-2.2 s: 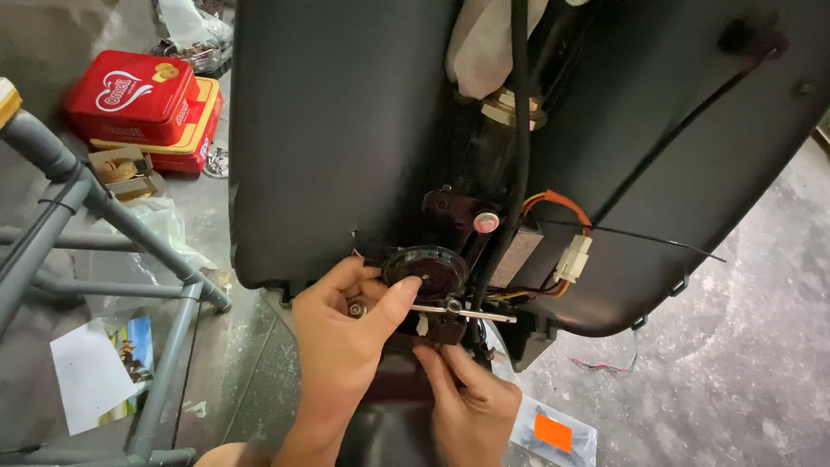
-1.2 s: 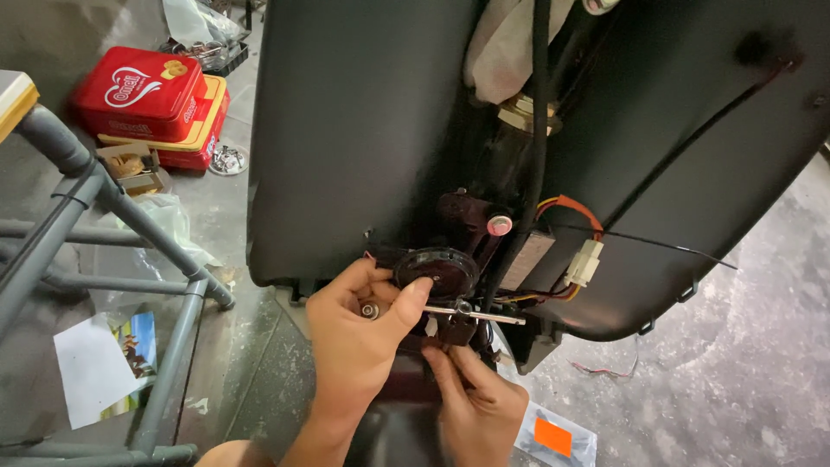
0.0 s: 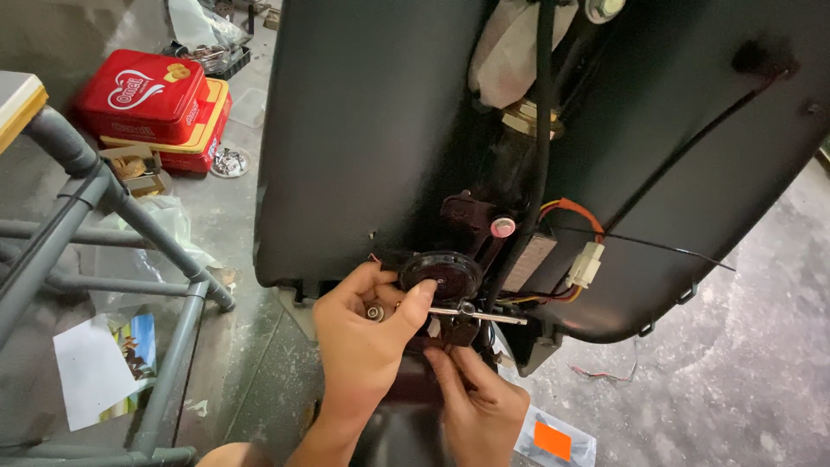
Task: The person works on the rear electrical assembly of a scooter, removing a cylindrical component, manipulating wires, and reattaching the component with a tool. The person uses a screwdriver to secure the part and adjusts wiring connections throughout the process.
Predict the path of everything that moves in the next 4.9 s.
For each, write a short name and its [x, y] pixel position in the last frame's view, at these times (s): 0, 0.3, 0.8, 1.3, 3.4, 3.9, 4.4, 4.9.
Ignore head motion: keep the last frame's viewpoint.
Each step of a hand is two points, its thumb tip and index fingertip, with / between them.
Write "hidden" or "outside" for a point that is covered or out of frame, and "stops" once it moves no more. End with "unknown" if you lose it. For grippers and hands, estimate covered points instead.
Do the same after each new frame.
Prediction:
round black horn: [440, 276] [440, 276] [440, 276] [441, 276] hidden hidden [276, 370] [380, 390]
silver bolt: [375, 313] [375, 311] [375, 313] [376, 313] hidden hidden hidden [316, 407]
stack of silver nuts and washers: hidden hidden hidden hidden [481, 369] [479, 366] [507, 405] outside
right hand: [435, 352]/[446, 335] [435, 353]/[446, 337] [435, 354]/[445, 339] [436, 355]/[446, 337] [476, 377]/[483, 358] [478, 371]/[482, 368] [524, 373]/[518, 367] outside

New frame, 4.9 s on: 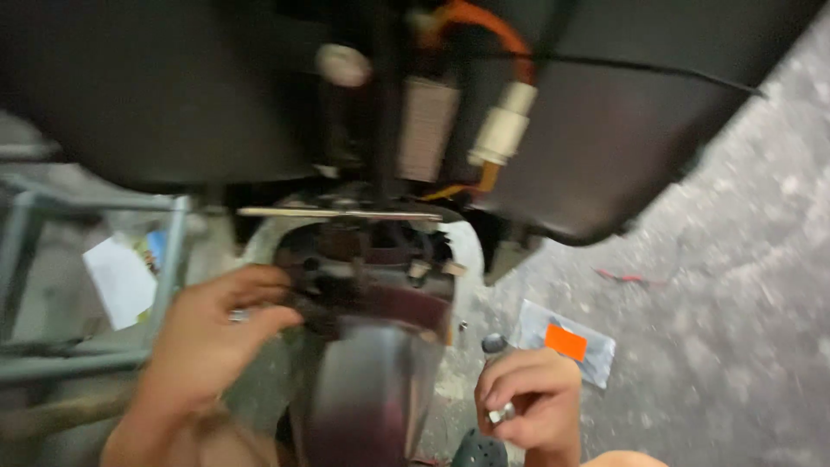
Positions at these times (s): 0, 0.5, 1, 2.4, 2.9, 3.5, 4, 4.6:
round black horn: [311, 301] [311, 329] [191, 304] [203, 281] [213, 304] [226, 304] [276, 293] [118, 290]
silver bolt: [239, 315] [242, 341] hidden hidden [211, 300] [231, 306] [255, 291] [128, 324]
stack of silver nuts and washers: [501, 414] [358, 390] [167, 358] [211, 307] hidden hidden [313, 347] [252, 258]
left hand: [286, 311]/[275, 277] [291, 318]/[294, 302] [229, 294]/[230, 305] [168, 294]/[198, 281] [199, 322]/[202, 299] [220, 323]/[226, 284] [252, 312]/[252, 290] [128, 361]/[112, 349]
right hand: [498, 429]/[493, 400] [350, 400]/[360, 374] [168, 364]/[159, 338] [212, 310]/[204, 295] [214, 331]/[194, 325] [213, 341]/[197, 336] [303, 360]/[309, 332] [267, 273]/[232, 254]

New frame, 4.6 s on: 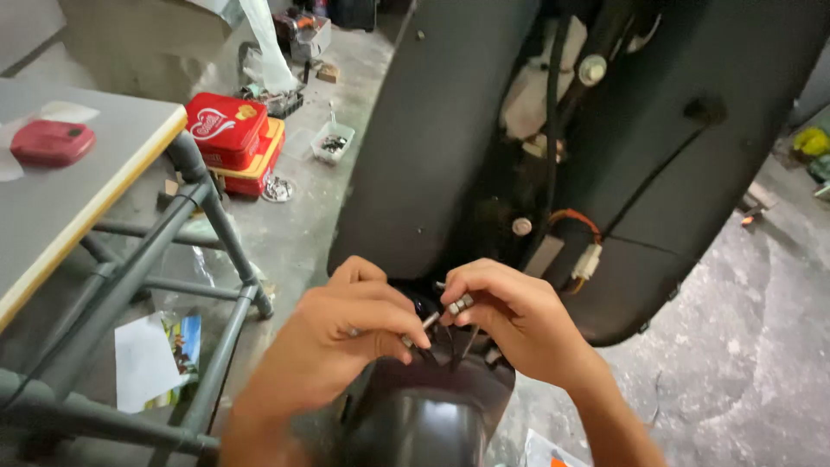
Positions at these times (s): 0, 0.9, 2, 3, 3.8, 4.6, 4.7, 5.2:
round black horn: [418, 309] [370, 302] [387, 236] [455, 249] [370, 224] [421, 257] [433, 254] [449, 239]
silver T-handle wrench: [472, 340] hidden [478, 286] [482, 290] [464, 275] [455, 279] [458, 278] [474, 300]
silver bolt: [420, 330] [403, 308] [380, 205] [458, 210] [366, 196] [443, 244] [455, 237] [474, 206]
stack of silver nuts and washers: [460, 305] [421, 297] [382, 197] [459, 202] [366, 188] [446, 237] [459, 232] [478, 201]
left hand: [407, 356]/[417, 342] [409, 321]/[411, 265] [382, 228]/[384, 178] [453, 225]/[461, 186] [374, 221]/[371, 173] [432, 259]/[450, 226] [447, 254]/[466, 221] [468, 220]/[477, 188]
right hand: [463, 317]/[453, 300] [434, 293]/[421, 247] [487, 310]/[485, 275] [498, 286]/[514, 250] [448, 298]/[461, 264] [445, 283]/[463, 271] [445, 291]/[465, 263] [461, 317]/[486, 278]

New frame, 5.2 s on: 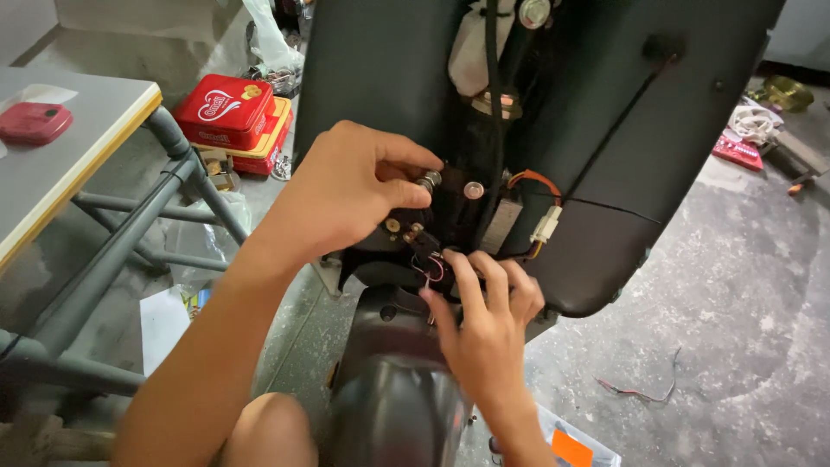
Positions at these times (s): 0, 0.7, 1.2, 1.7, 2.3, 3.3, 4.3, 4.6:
round black horn: [405, 218] [434, 233] [435, 227] [437, 226] [432, 227] [428, 235] [445, 232] [452, 229]
silver T-handle wrench: [441, 279] [458, 273] [458, 269] [465, 267] [452, 263] [449, 267] [465, 273] [468, 273]
silver bolt: [428, 183] [452, 189] [448, 190] [448, 190] [445, 191] [439, 195] [465, 192] [470, 189]
stack of silver nuts and washers: [432, 178] [456, 186] [454, 186] [455, 185] [448, 187] [441, 191] [466, 185] [473, 182]
left hand: [420, 197]/[432, 165] [452, 192]/[450, 166] [444, 194]/[449, 176] [444, 195]/[447, 177] [446, 197]/[444, 175] [440, 202]/[438, 180] [463, 206]/[448, 194] [468, 208]/[458, 192]
right hand: [432, 297]/[452, 256] [498, 292]/[467, 262] [500, 295]/[474, 263] [487, 277]/[485, 253] [445, 287]/[467, 261] [474, 271]/[460, 255] [506, 298]/[479, 265] [509, 299]/[481, 265]

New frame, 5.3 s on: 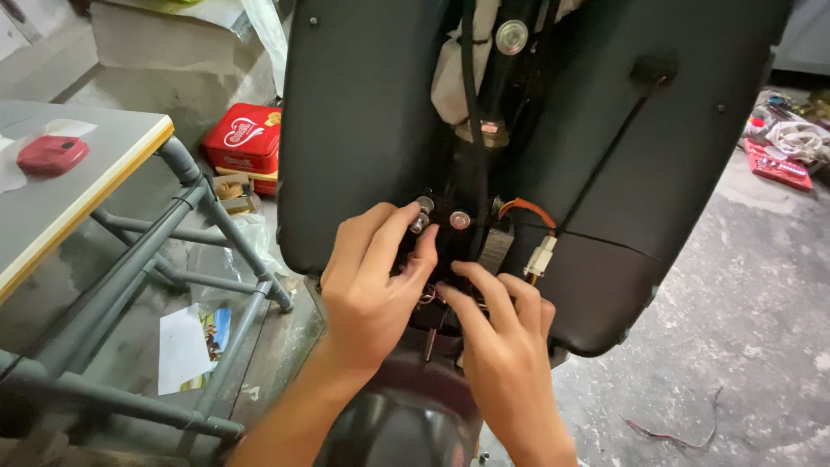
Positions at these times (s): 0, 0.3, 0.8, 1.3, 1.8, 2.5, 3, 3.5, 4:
round black horn: [409, 253] [402, 258] [374, 237] [379, 233] [383, 222] [378, 221] [376, 225] [370, 230] [369, 246]
silver bolt: [419, 222] [416, 225] [395, 220] [407, 223] [413, 212] [422, 206] [423, 211] [416, 219] [409, 228]
stack of silver nuts and washers: [423, 210] [419, 211] [393, 214] [405, 218] [411, 200] [423, 199] [423, 201] [415, 205] [406, 209]
left hand: [427, 227]/[411, 205] [425, 230]/[404, 208] [408, 222]/[359, 205] [404, 239]/[370, 211] [407, 234]/[384, 203] [401, 245]/[376, 208] [399, 244]/[374, 208] [401, 241]/[372, 209] [283, 273]/[295, 263]
right hand: [471, 325]/[447, 286] [464, 280]/[462, 248] [436, 228]/[395, 199] [438, 230]/[407, 202] [435, 243]/[415, 214] [421, 211]/[449, 244] [432, 224]/[448, 236] [448, 232]/[412, 210] [430, 235]/[397, 213]

